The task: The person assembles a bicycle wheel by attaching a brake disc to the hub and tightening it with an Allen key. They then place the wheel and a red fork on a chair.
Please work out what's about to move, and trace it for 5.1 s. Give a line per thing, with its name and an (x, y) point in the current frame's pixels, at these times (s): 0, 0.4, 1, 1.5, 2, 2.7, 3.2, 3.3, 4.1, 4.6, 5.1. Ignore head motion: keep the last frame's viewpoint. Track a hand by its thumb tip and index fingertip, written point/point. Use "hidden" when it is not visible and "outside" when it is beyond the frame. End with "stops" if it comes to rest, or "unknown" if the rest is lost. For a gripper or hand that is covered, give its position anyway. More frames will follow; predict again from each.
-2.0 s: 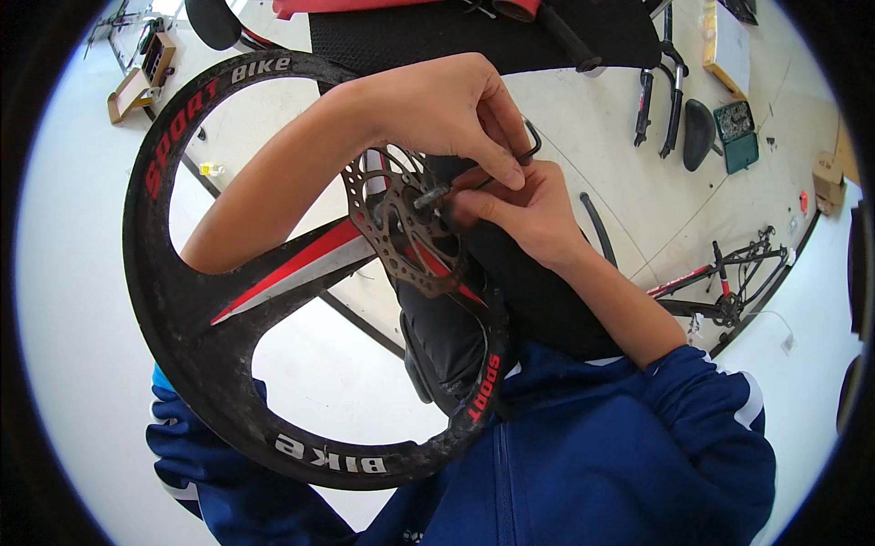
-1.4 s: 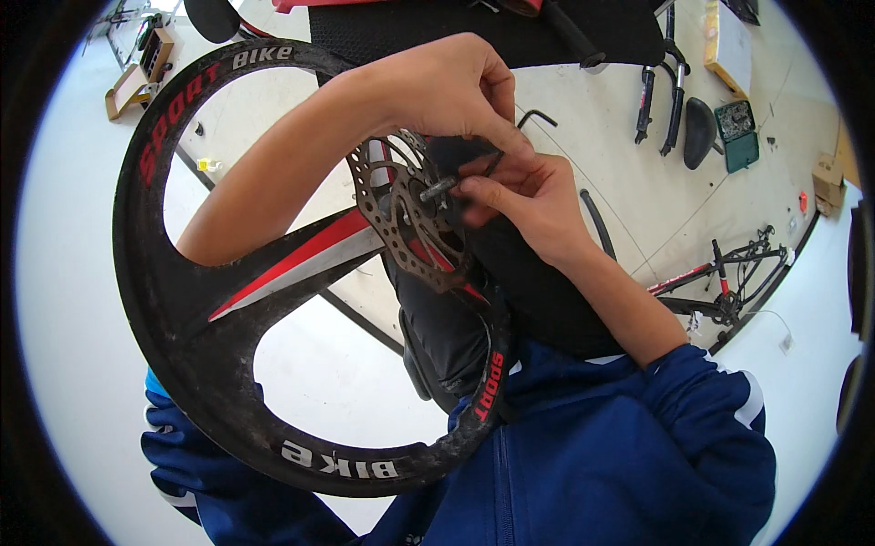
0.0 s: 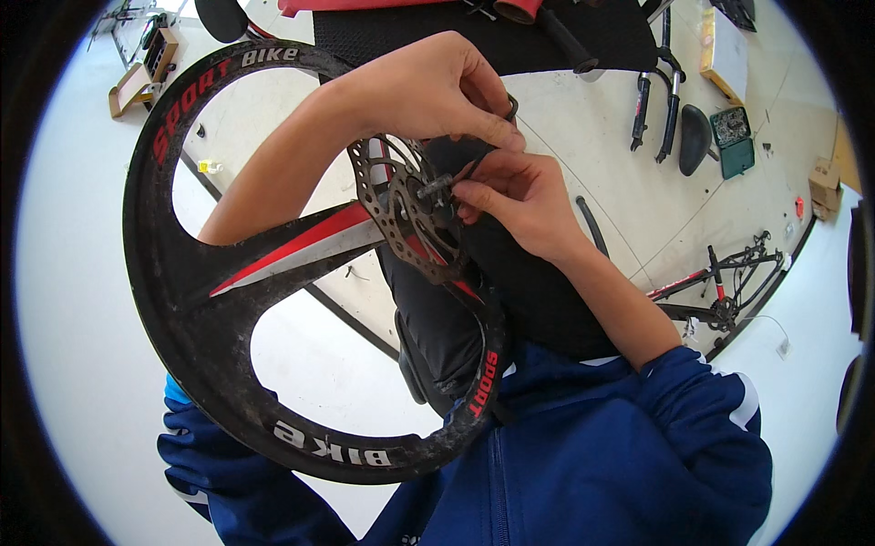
black three-spoke bicycle wheel: (317, 255) (316, 257) (316, 254) (331, 241) (332, 234) (325, 241) (319, 248) (320, 243) (319, 248) stops
black Allen key: (488, 146) (489, 154) (491, 154) (449, 73) (440, 103) (466, 112) (451, 128) (452, 128) (452, 125) (445, 115) (439, 114)
left hand: (512, 141)/(489, 124) (514, 140)/(502, 122) (507, 168)/(506, 146) (481, 69)/(458, 72) (458, 98)/(441, 92) (437, 117)/(431, 111) (459, 115)/(458, 103) (475, 115)/(477, 103) (472, 113)/(472, 97) (470, 103)/(466, 94) (475, 100)/(459, 92)
right hand: (460, 190)/(457, 185) (460, 190)/(453, 184) (443, 207)/(451, 208) (589, 64)/(589, 58) (549, 113)/(540, 102) (438, 138)/(431, 138) (432, 156)/(425, 151) (434, 158)/(425, 150) (427, 154)/(411, 144) (424, 145)/(417, 131) (420, 154)/(416, 149)

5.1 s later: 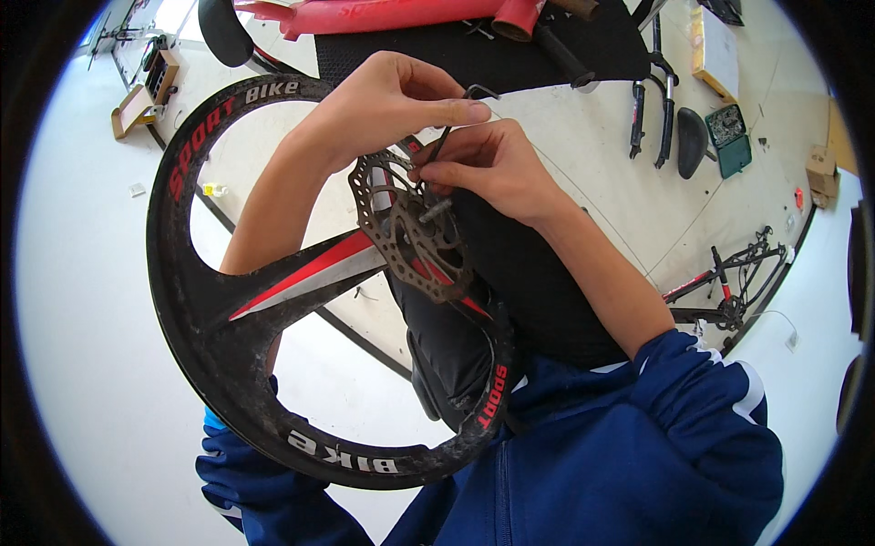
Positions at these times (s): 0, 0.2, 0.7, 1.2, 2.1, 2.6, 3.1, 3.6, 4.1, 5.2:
black three-spoke bicycle wheel: (328, 272) (329, 271) (331, 269) (339, 267) (329, 280) (322, 293) stops
perforated metal brake disc: (410, 225) (411, 226) (411, 226) (416, 222) (407, 235) (403, 248) stops
black Allen key: (444, 135) (447, 136) (448, 135) (433, 92) (459, 138) (463, 158) (485, 176) (480, 177) (482, 187) (469, 168)
left hand: (478, 121)/(462, 113) (478, 126)/(462, 113) (472, 128)/(454, 107) (444, 76)/(440, 73) (458, 142)/(445, 138) (451, 172)/(435, 164) (475, 159)/(486, 146) (504, 174)/(493, 155) (491, 186)/(497, 175) (492, 155)/(483, 142)
right hand: (427, 175)/(423, 170) (424, 182)/(422, 176) (427, 193)/(416, 170) (575, 29)/(582, 24) (442, 169)/(438, 174) (449, 176)/(448, 183) (457, 201)/(444, 198) (444, 206)/(436, 191) (446, 212)/(434, 196) (441, 200)/(438, 191)

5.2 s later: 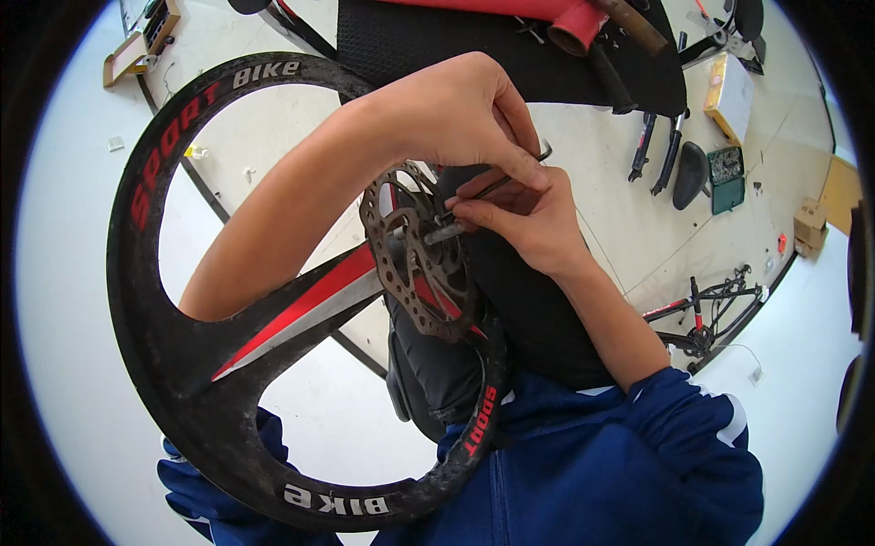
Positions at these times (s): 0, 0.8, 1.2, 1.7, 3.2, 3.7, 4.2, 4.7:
black three-spoke bicycle wheel: (319, 298) (321, 298) (321, 297) (323, 292) (348, 273) (357, 267) (353, 264) (356, 275)
perforated metal brake disc: (418, 250) (418, 251) (418, 247) (423, 242) (399, 220) (475, 32) outside outside
black Allen key: (502, 179) (497, 181) (488, 177) (488, 152) (378, 128) outside (414, 6) (318, 306)
left hand: (533, 171)/(520, 153) (535, 176)/(523, 147) (524, 170)/(500, 140) (530, 128)/(501, 113) (396, 150)/(411, 154) outside (438, 7)/outside (292, 290)/(309, 280)
right hand: (464, 208)/(461, 196) (462, 214)/(453, 202) (450, 219)/(443, 210) (459, 228)/(444, 215) (584, 153)/(585, 146) (649, 50)/(644, 43) (615, 163)/(608, 157) (425, 453)/(405, 405)

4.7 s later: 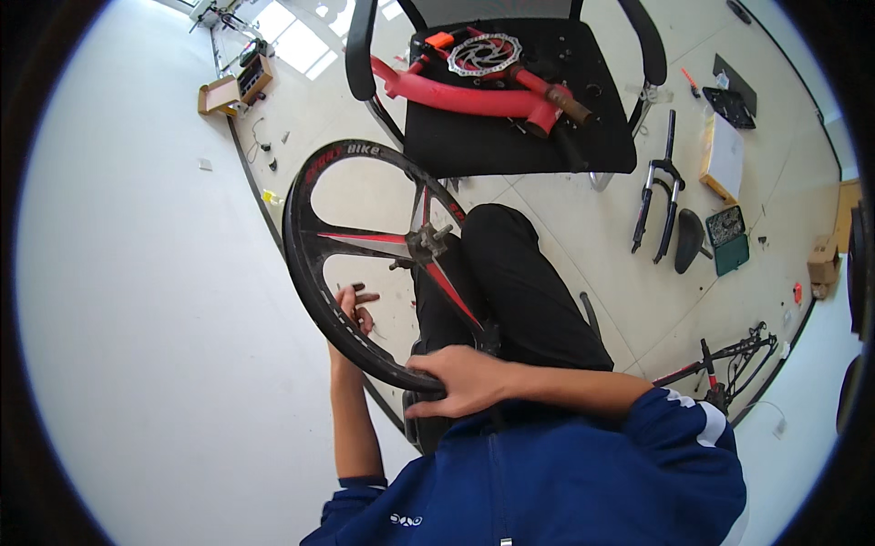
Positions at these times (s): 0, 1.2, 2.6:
black three-spoke bicycle wheel: (396, 257) (505, 47) (513, 66)
black Allen key: (362, 303) (359, 348) hidden
left hand: (347, 285)/(360, 284) (346, 333)/(356, 330) (510, 222)/(529, 226)
right hand: (417, 407)/(410, 369) (529, 105)/(524, 91) (514, 102)/(513, 85)

